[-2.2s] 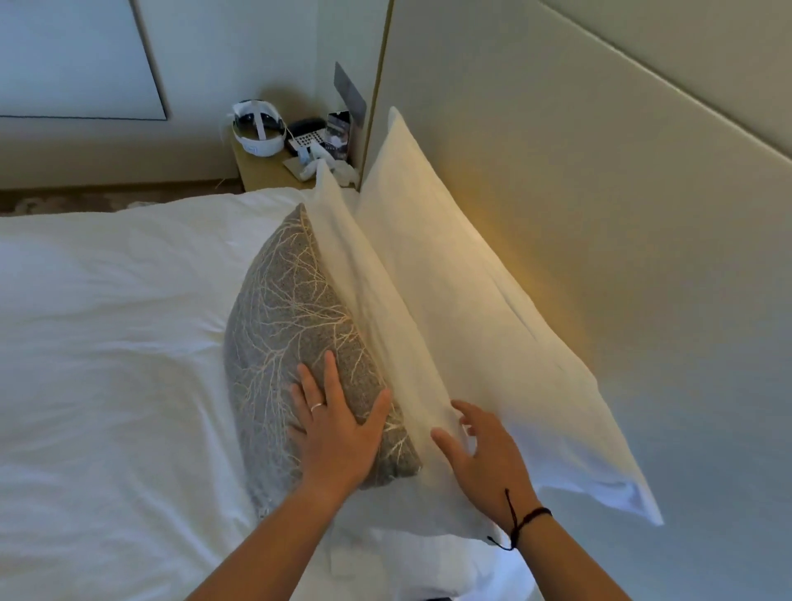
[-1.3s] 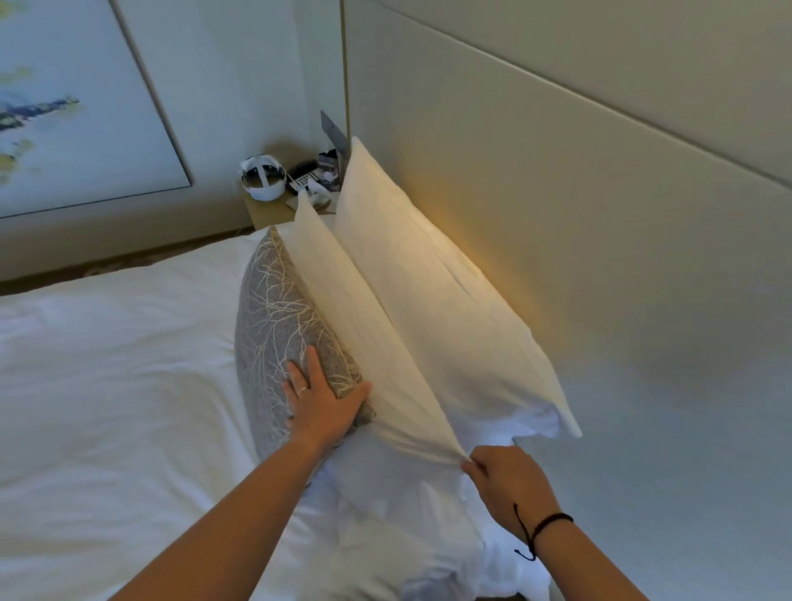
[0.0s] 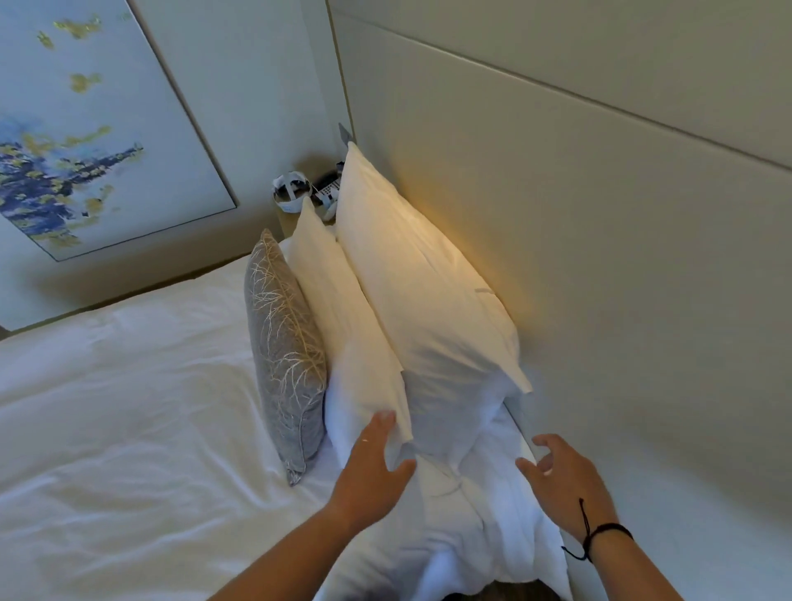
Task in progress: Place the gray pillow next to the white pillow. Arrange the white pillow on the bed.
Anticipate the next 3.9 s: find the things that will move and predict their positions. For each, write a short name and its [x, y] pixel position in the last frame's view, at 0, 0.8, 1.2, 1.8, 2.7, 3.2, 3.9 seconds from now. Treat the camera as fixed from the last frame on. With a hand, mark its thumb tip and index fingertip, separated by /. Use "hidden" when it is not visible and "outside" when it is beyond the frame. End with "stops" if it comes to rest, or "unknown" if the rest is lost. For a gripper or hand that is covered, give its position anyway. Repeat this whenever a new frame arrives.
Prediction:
left hand: [412, 457]/[387, 411] outside outside unknown
right hand: [518, 457]/[530, 441] outside unknown

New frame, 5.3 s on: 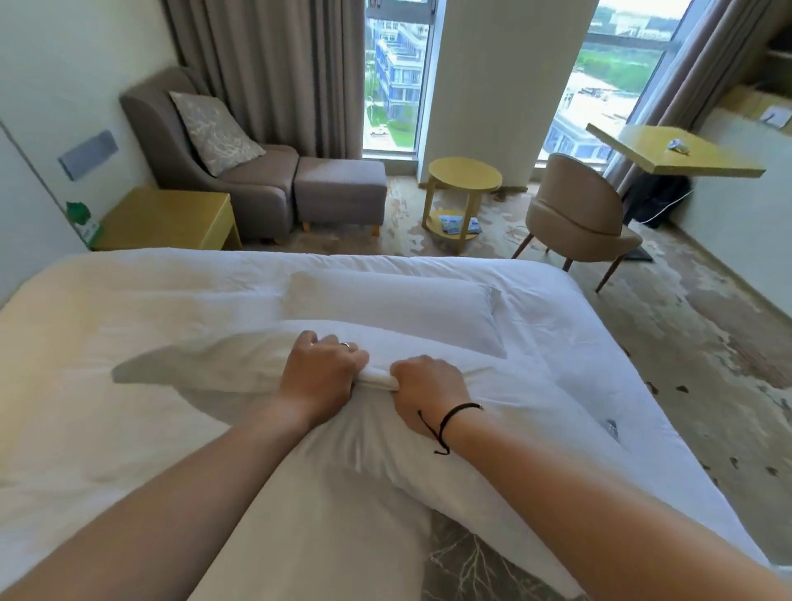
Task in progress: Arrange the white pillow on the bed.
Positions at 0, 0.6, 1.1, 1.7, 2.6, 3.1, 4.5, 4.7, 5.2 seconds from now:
large white pillow: [384, 415] [208, 462] [213, 481] [201, 531] [42, 499] outside outside outside outside
left hand: [337, 377]/[342, 381] [148, 404]/[166, 425] [94, 523]/[87, 546] [109, 590]/outside outside outside outside outside outside
right hand: [404, 384]/[403, 391] [180, 406]/[179, 409] [80, 505]/[114, 459] [158, 525]/[156, 473] outside/[38, 410] outside outside outside outside

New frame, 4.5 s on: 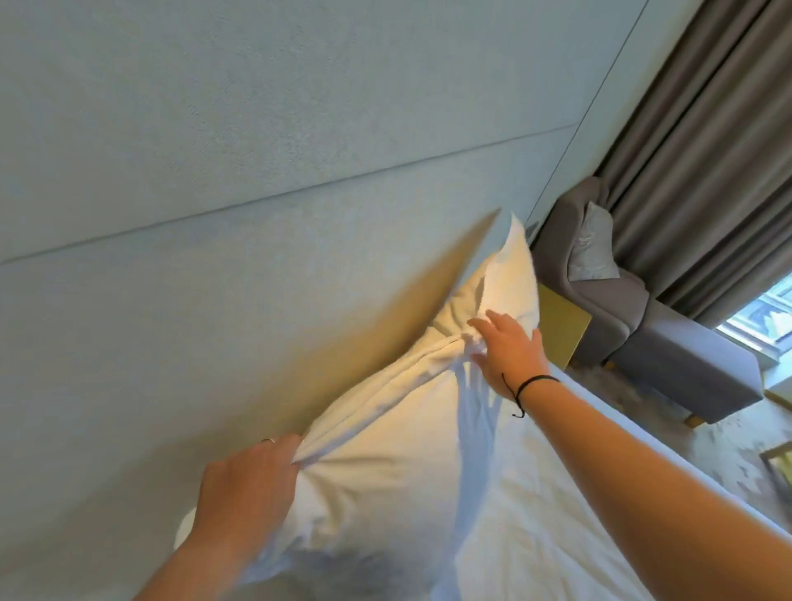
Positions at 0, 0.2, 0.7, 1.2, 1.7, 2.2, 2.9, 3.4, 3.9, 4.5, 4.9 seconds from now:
large white pillow: [402, 446] [405, 445] [417, 424] [420, 429] [392, 422] stops
left hand: [289, 452]/[291, 454] [298, 464]/[282, 452] [216, 511]/[239, 489] [166, 550]/[189, 524] outside outside outside outside outside outside outside
right hand: [474, 350]/[471, 324] [385, 453]/[406, 403] [359, 507]/[384, 430] [366, 519]/[386, 446] outside outside outside outside outside outside outside

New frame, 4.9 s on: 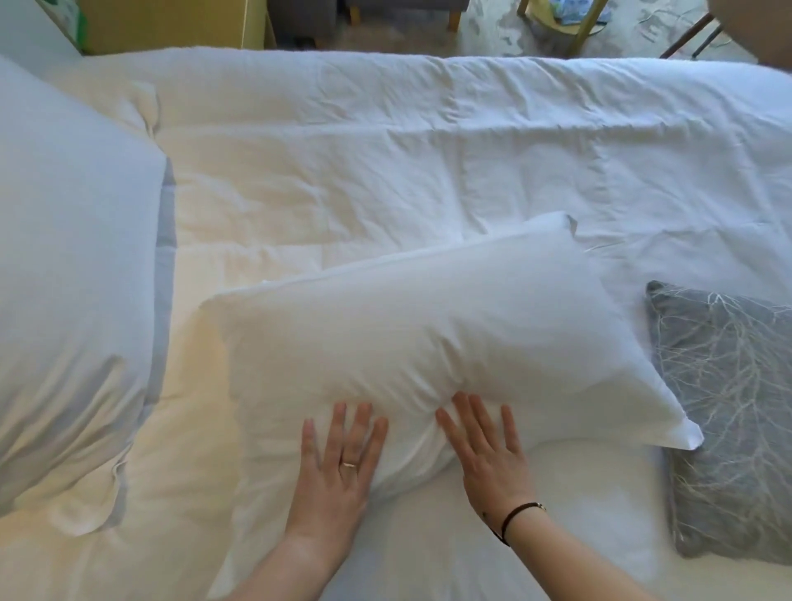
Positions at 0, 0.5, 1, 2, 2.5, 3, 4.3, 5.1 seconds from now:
small white pillow: [433, 347] [450, 303] [421, 284] [265, 375] [243, 348] [262, 343] [259, 226] [246, 257]
left hand: [356, 479]/[372, 421] [321, 355]/[327, 285] [260, 279]/[273, 257] [141, 514]/[99, 468] [155, 576]/[6, 555] outside [4, 360]/outside [8, 486]/outside
right hand: [487, 475]/[447, 407] [423, 346]/[418, 285] [434, 289]/[425, 285] [96, 373]/[153, 350] [218, 476]/[117, 396] [187, 380]/[196, 391] outside/[97, 231] [82, 485]/[120, 400]

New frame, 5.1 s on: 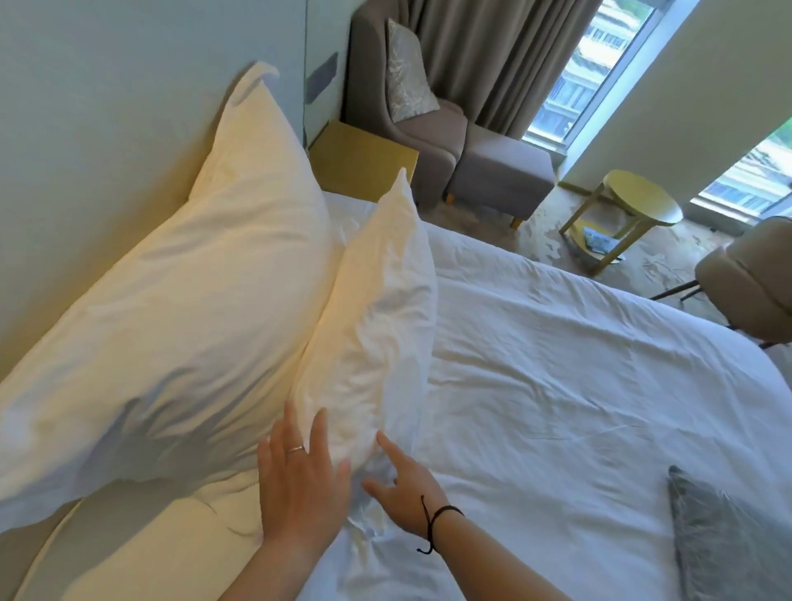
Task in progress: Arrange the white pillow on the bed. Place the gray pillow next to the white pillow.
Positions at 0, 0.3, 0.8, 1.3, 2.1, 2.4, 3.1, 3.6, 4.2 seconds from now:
small white pillow: [369, 347] [352, 343] stops
gray branch-patterned cushion: [733, 545] [733, 545] outside outside outside outside [708, 595] [566, 361] [434, 332]
left hand: [349, 465]/[320, 416] [471, 526]/[457, 509] outside [622, 592]/[630, 591] [726, 490]/[677, 468] [579, 509]/[556, 496] [598, 592]/[557, 572] [548, 399]/[523, 411] [326, 438]/[292, 405]
right hand: [363, 482]/[379, 432] [496, 592]/[506, 541] outside outside [626, 502]/[647, 492] [555, 559]/[553, 531] [605, 459]/[608, 462] [532, 314]/[514, 310] [403, 388]/[419, 341]

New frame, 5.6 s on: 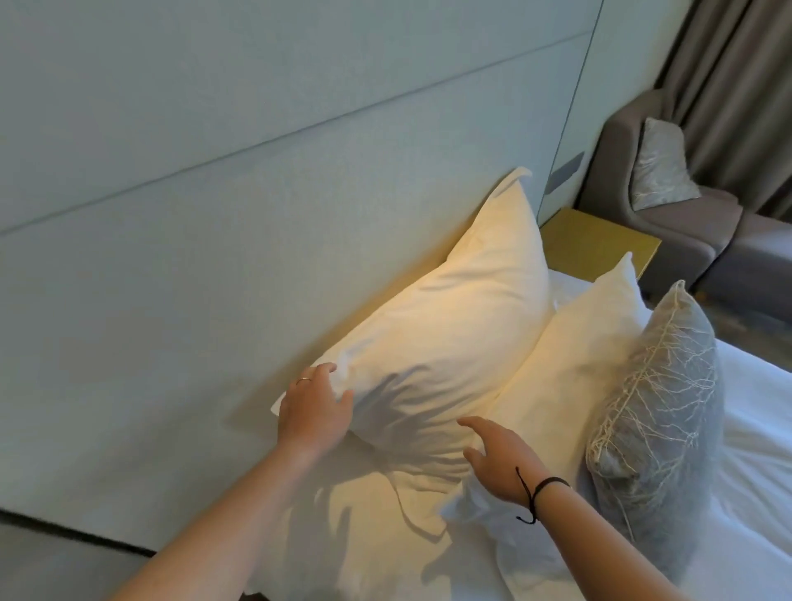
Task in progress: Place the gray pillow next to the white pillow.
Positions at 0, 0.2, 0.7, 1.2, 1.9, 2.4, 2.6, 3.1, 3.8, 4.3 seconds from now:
large white pillow: [439, 347] [437, 337] [436, 315] [441, 329] [442, 301] [437, 324] [431, 330] [424, 338] [462, 308] [466, 287]
left hand: [347, 386]/[333, 365] [368, 353]/[350, 336] [372, 349]/[355, 362] [363, 347]/[348, 366] [388, 290]/[359, 309] [361, 330]/[346, 332] [371, 311]/[347, 322] [336, 302]/[327, 307] [481, 239]/[469, 235] [460, 219]/[469, 221]
right hand: [466, 446]/[457, 416] [448, 417]/[442, 391] [422, 341]/[411, 310] [431, 286]/[422, 288] [472, 245]/[478, 247] [414, 296]/[447, 279] [407, 311]/[436, 295] [429, 339]/[465, 318] [491, 300]/[519, 305] [496, 279]/[521, 287]

